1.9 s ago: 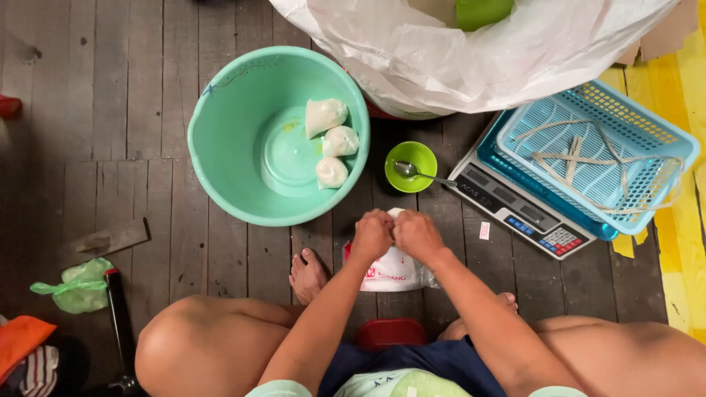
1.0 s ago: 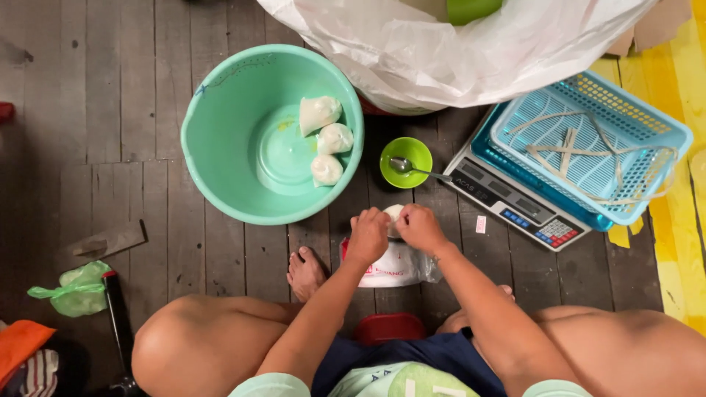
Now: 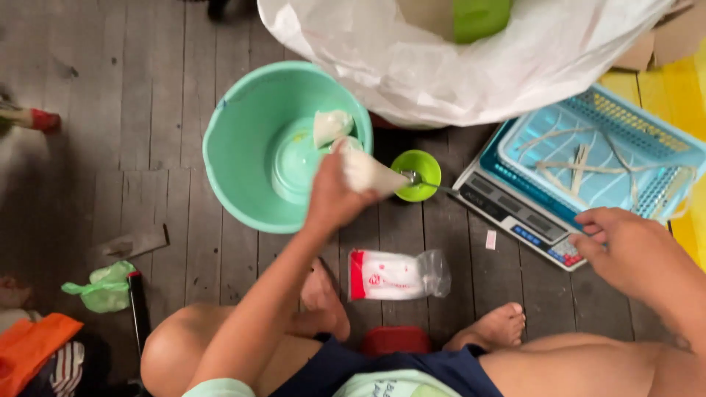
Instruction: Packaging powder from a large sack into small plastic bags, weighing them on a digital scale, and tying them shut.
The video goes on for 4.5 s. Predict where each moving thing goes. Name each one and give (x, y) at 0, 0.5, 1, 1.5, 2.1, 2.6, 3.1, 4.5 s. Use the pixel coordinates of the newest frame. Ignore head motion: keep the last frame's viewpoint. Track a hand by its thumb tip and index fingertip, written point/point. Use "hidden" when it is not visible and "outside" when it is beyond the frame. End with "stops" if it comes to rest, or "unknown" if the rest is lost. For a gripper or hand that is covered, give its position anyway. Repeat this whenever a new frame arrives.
small knotted bag of white powder: (366, 172) (307, 139) (328, 151) stops
clear open-top plastic bag: hidden hidden hidden hidden (424, 270) (412, 271) (440, 246) (448, 154)
left hand: (378, 195)/(343, 139) (326, 140)/(294, 145) (317, 148)/(295, 137) (390, 167)/(378, 142) (382, 182)/(370, 159) (378, 181)/(365, 159) (404, 190)/(402, 166) (374, 143)/(347, 103)
right hand: (578, 241)/(579, 225) (562, 241)/(563, 226) (543, 207)/(553, 235) (486, 221)/(480, 224) (424, 270)/(419, 268) (427, 267)/(429, 274) (465, 251)/(462, 249) (524, 156)/(530, 158)

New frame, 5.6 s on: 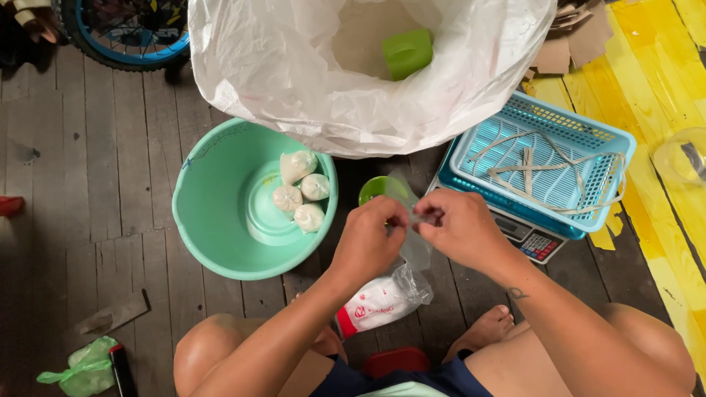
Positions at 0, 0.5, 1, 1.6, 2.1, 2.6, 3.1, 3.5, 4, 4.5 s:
clear open-top plastic bag: (410, 226) (418, 225) (385, 28) (335, 9) outside (337, 17) (384, 34) (395, 54) (380, 46) (395, 39)
green plastic mug: (407, 53) (407, 53) (407, 53) (392, 59) (405, 21) (387, 61) outside outside (411, 3) outside
left hand: (399, 225)/(405, 225) (399, 205)/(403, 210) (338, 18)/outside (278, 12)/outside outside outside (349, 28)/outside (377, 53)/(387, 16) (352, 45)/(370, 16) (363, 45)/(382, 24)
right hand: (422, 226)/(419, 217) (443, 207)/(435, 197) unknown

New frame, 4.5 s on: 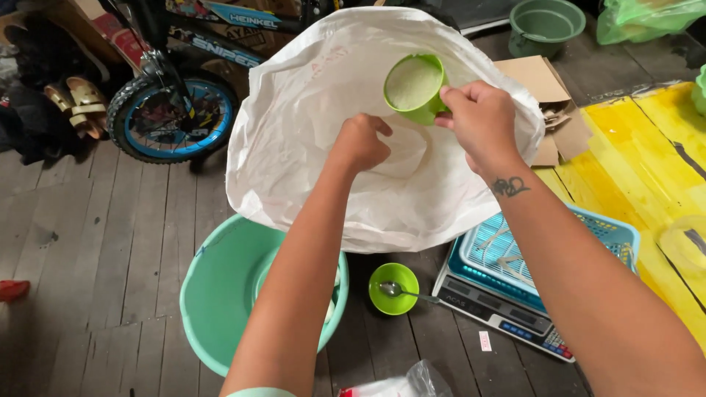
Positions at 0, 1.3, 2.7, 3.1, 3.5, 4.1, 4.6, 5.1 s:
clear open-top plastic bag: (402, 150) (393, 154) (382, 152) (379, 156) (383, 148) (370, 150) (360, 153) (372, 155)
green plastic mug: (417, 89) (411, 95) (428, 125) (401, 165) (401, 165) (402, 143) (406, 147) (407, 133)
left hand: (373, 155)/(389, 137) (370, 147)/(378, 138) (366, 149)/(382, 118) (369, 152)/(378, 115) (355, 135)/(351, 138) (340, 126)/(347, 119) (341, 143)/(348, 124) (356, 133)/(370, 124)
right hand: (448, 92)/(444, 105) (432, 113)/(435, 119) (429, 129)/(435, 132) (385, 146)/(397, 154) (416, 132)/(417, 138) (411, 150)/(415, 143) (405, 172)/(408, 170) (417, 126)/(430, 135)

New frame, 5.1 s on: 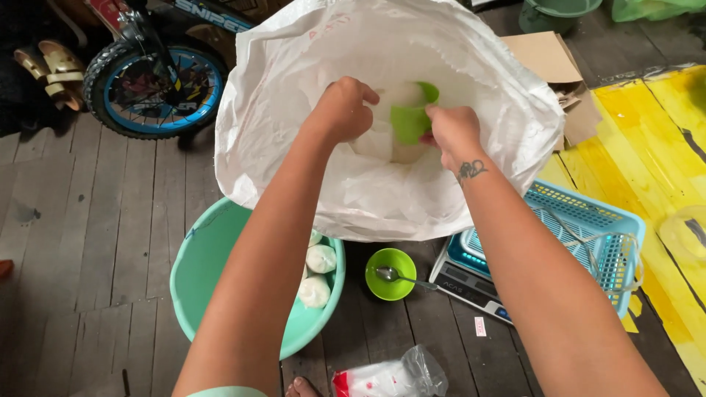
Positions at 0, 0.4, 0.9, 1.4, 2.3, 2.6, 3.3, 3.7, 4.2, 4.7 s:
clear open-top plastic bag: (375, 137) (386, 140) (395, 134) (397, 131) (395, 137) (394, 137) (391, 137) (385, 134) (370, 126) (367, 128)
green plastic mug: (413, 114) (416, 93) (432, 86) (432, 64) (425, 76) (422, 69) (411, 63) (438, 95) (418, 112) (418, 101)
left hand: (358, 112)/(373, 103) (367, 111)/(377, 98) (375, 119)/(380, 101) (374, 115)/(386, 96) (376, 113)/(386, 91) (377, 113)/(386, 93) (376, 114)/(381, 106) (363, 115)/(373, 92) (354, 97)/(358, 70) (347, 97)/(351, 72)
right hand: (425, 106)/(437, 115) (388, 120)/(423, 120) (429, 108)/(447, 109) (460, 77)/(461, 88) (442, 101)/(445, 94) (437, 103)/(441, 98) (431, 110)/(441, 119) (439, 112)/(442, 108) (432, 137)/(428, 128) (427, 109)/(438, 123)

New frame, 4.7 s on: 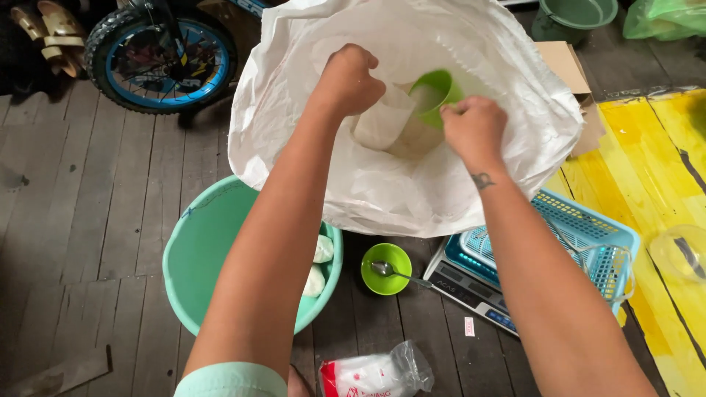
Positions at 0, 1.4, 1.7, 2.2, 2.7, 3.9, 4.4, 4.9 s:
clear open-top plastic bag: (383, 119) (400, 131) (396, 132) (397, 127) (421, 127) (418, 122) (407, 121) (412, 130)
green plastic mug: (436, 97) (455, 81) (431, 143) stops
left hand: (367, 85)/(372, 61) (384, 105)/(401, 83) (387, 107)/(398, 83) (367, 90)/(377, 79) (361, 104)/(372, 80) (421, 93)/(407, 94) (417, 84)/(406, 83) (414, 87)/(412, 90)
right hand: (442, 106)/(452, 121) (461, 96)/(468, 103) (418, 100)/(440, 113) (444, 98)/(438, 106) (460, 91)/(466, 93) (468, 82)/(467, 86) (439, 112)/(450, 72) (423, 111)/(454, 70)

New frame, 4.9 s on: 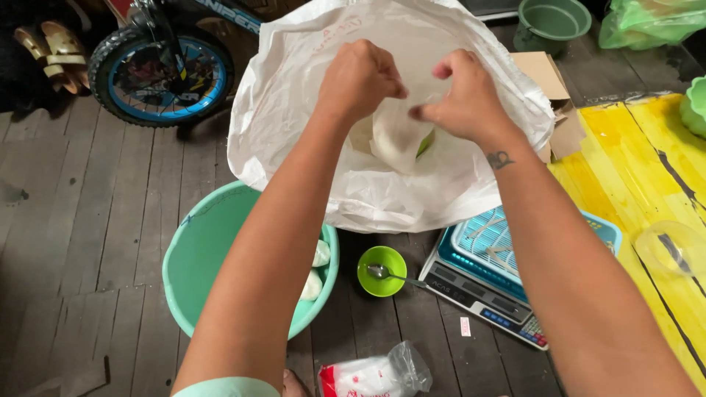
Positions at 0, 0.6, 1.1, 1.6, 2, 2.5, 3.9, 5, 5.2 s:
clear open-top plastic bag: (397, 135) (407, 111) (429, 114) (601, 166) (593, 256) (588, 257) (599, 272) (598, 143) (422, 153)
left hand: (397, 96)/(395, 98) (399, 153)/(393, 93) (378, 133)/(378, 112) (373, 176)/(367, 143) (271, 258)/(268, 240) (203, 267)/(197, 256) (211, 267)/(208, 258) (449, 143)/(406, 169) (493, 91)/(443, 85)
right hand: (407, 118)/(434, 80) (416, 61)/(413, 59) (453, 49)/(446, 53) (683, 115)/(700, 120) (626, 243)/(631, 236) (624, 248)/(629, 247) (678, 237)/(705, 252) (654, 100)/(645, 117) (467, 51)/(499, 65)

